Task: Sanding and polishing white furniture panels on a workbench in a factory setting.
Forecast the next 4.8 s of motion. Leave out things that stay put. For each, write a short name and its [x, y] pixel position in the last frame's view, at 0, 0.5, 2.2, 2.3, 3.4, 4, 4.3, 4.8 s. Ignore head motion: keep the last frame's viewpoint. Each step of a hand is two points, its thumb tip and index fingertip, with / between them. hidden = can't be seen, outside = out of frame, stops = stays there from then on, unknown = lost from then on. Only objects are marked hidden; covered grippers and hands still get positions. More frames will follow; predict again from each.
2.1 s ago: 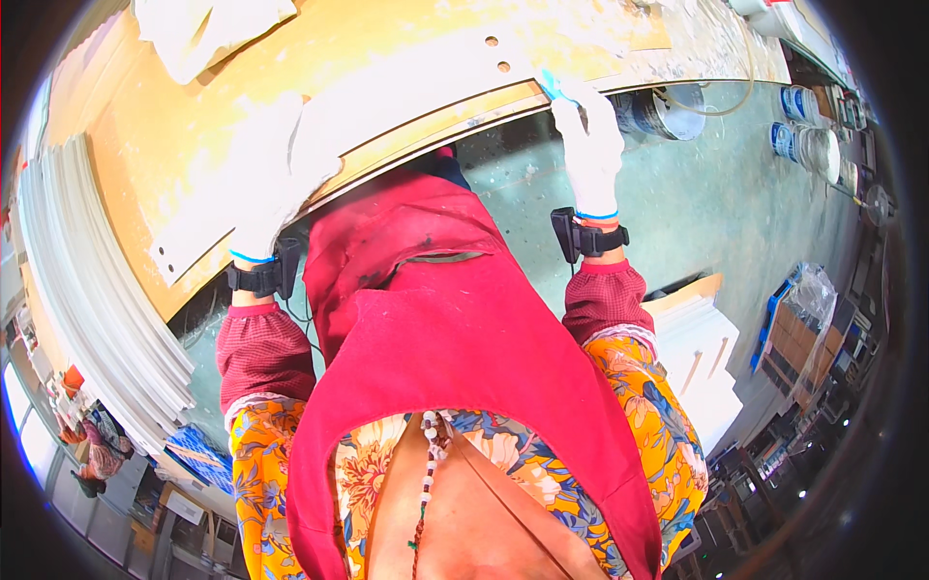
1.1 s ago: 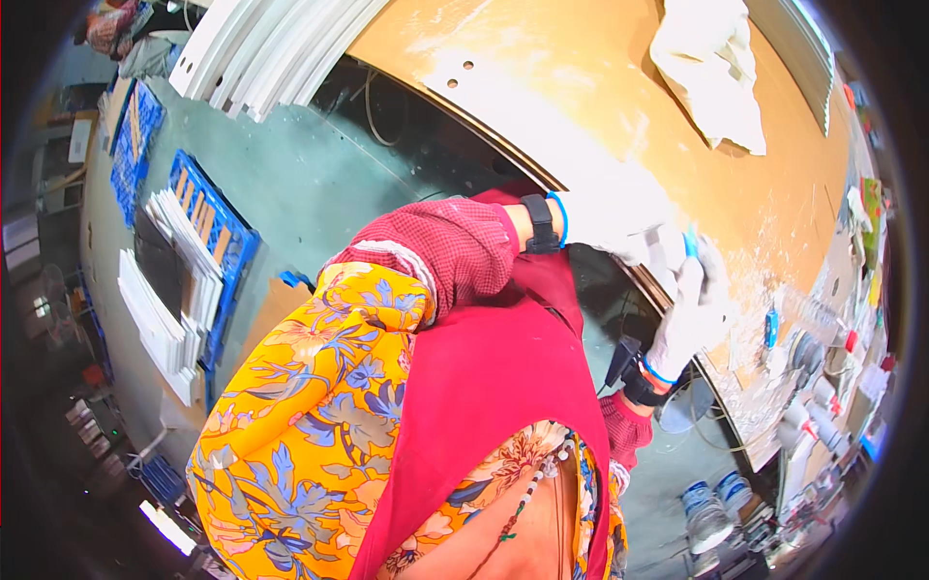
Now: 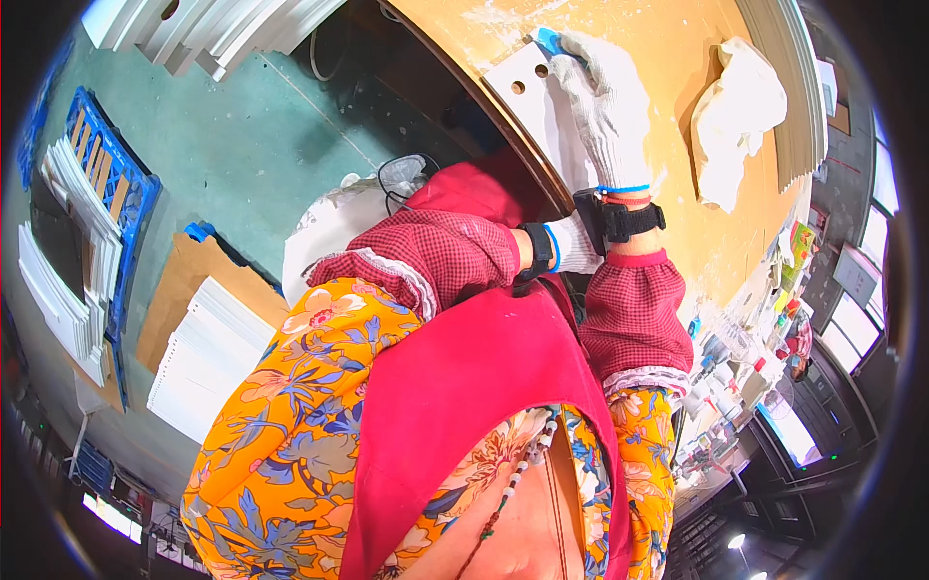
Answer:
long white panel with two holes at each end: [592, 188] [591, 186] [597, 197] [596, 197] [587, 221] stops
small blue scraper: [552, 43] [568, 44] [601, 59] [601, 61] [555, 52] [561, 58] [556, 56] [572, 60]
left hand: [593, 250]/[609, 240] [602, 246]/[616, 237] [611, 250]/[617, 245] [611, 250]/[617, 245] [589, 279]/[591, 271] [591, 288]/[593, 282] [591, 287]/[592, 280] [598, 288]/[603, 281]
right hand: [563, 67]/[569, 42] [575, 65]/[582, 42] [611, 78]/[624, 52] [611, 80]/[623, 54] [581, 72]/[568, 45] [578, 81]/[573, 46] [574, 77]/[572, 45] [588, 89]/[590, 48]

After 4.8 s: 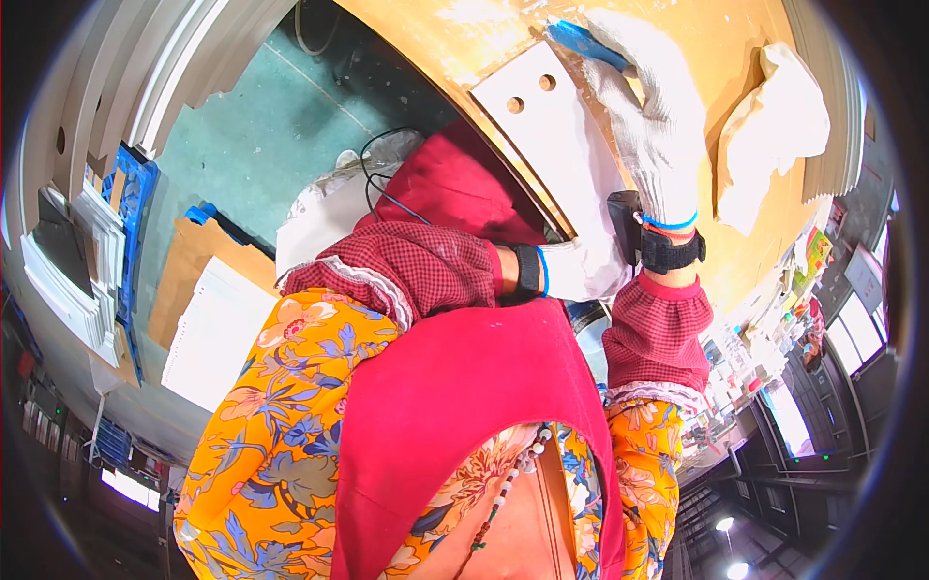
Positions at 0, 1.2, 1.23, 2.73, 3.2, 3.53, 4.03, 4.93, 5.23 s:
long white panel with two holes at each end: [598, 217] [599, 216] [598, 216] [612, 240] [621, 235] [620, 237] [619, 240] [604, 222] [619, 220]
small blue scraper: [584, 43] [607, 47] [601, 50] [714, 333] [687, 366] [687, 349] [689, 355] [702, 354] [706, 289]
left hand: [602, 283]/[608, 275] [604, 283]/[612, 273] [606, 285]/[614, 274] [599, 282]/[609, 267] [583, 248]/[633, 214] [582, 241]/[639, 208] [583, 241]/[641, 208] [579, 254]/[600, 219] [619, 258]/[641, 231]
right hand: [601, 78]/[606, 31] [621, 68]/[632, 28] [616, 64]/[624, 23] [709, 337]/[713, 328] [683, 364]/[691, 368] [686, 348]/[695, 349] [687, 356]/[696, 358] [698, 357]/[705, 353] [705, 301]/[711, 277]

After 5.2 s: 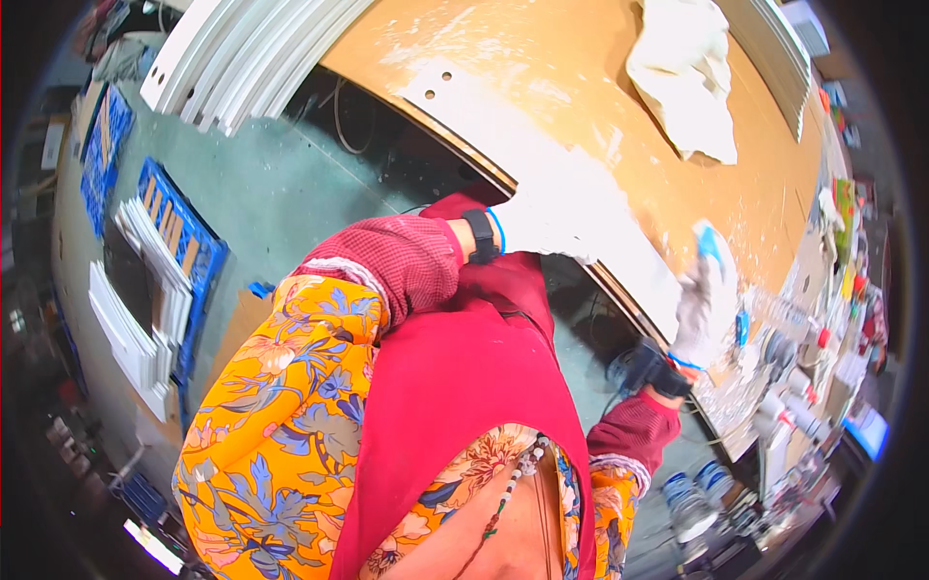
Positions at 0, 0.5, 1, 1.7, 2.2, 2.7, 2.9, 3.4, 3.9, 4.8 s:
long white panel with two holes at each end: [584, 203] [542, 164] [529, 163] [533, 163] [537, 176] [534, 176] [518, 170] [528, 174] [525, 165] [565, 182]
small blue scraper: [708, 246] [476, 48] [445, 42] [440, 54] [422, 85] [427, 83] [438, 74] [425, 91] [459, 72] [674, 246]
left hand: [597, 239]/[611, 208] [569, 202]/[604, 202] [566, 203]/[603, 206] [566, 185]/[603, 190] [575, 178]/[609, 182] [576, 187]/[610, 193] [570, 183]/[603, 176] [568, 180]/[603, 186] [586, 217]/[612, 222] [429, 144]/[419, 101]
right hand: [710, 256]/[710, 234] [485, 57]/[494, 27] [459, 49]/[461, 26] [457, 62]/[458, 33] [435, 99]/[429, 68] [440, 102]/[432, 66] [454, 90]/[448, 55] [441, 105]/[428, 73] [475, 92]/[486, 52] [674, 257]/[686, 240]

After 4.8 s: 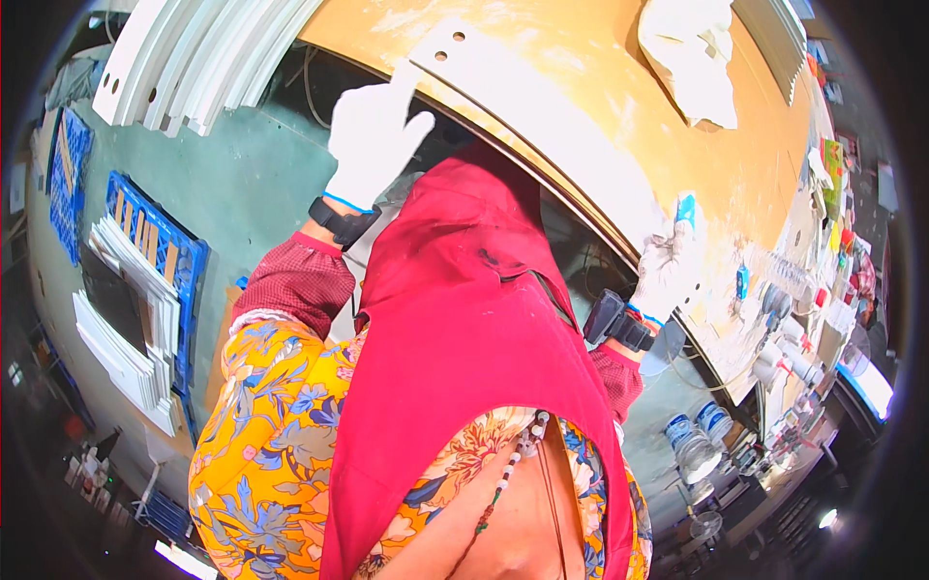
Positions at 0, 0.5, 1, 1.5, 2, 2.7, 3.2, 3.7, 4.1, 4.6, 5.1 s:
long white panel with two holes at each end: [578, 152] [581, 144] [592, 155] [604, 183] [611, 187] [597, 176] [594, 175] [602, 176] [564, 145] [571, 146] [536, 135]
small blue scraper: [685, 213] [681, 221] [682, 251] [702, 360] [735, 301] [721, 282] [719, 294] stops
left hand: [429, 118]/[416, 73] [435, 51]/[386, 43] [348, 82]/[353, 66] [513, 214]/[494, 217] [558, 207]/[603, 148] [540, 185]/[587, 127] [548, 188]/[584, 124] [529, 159]/[562, 107] [358, 44]/[350, 24] [379, 59]/[376, 38] [234, 66]/[227, 53]
right hand: [683, 222]/[692, 203] [676, 229]/[684, 210] [677, 261]/[679, 240] [694, 365]/[702, 351] [728, 306]/[729, 303] [710, 276]/[718, 283] [739, 321]/[745, 315] [695, 315]/[695, 308] [680, 298]/[691, 294] [676, 292]/[683, 280] [715, 238]/[701, 231]

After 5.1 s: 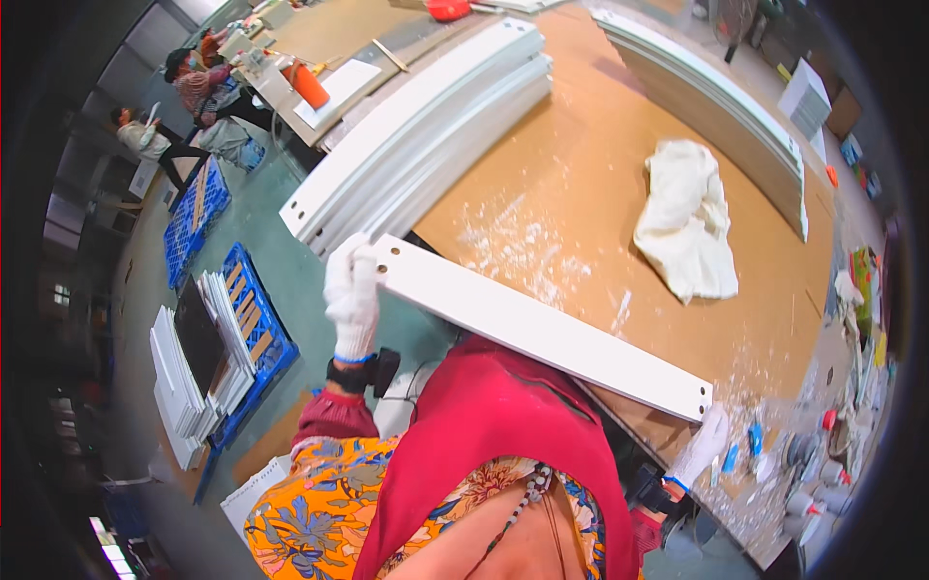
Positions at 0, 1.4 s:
long white panel with two holes at each end: [540, 331] [409, 95]
left hand: [365, 249]/[362, 236] [270, 243]/[273, 245]
right hand: [718, 407]/[708, 405] [539, 5]/[542, 20]

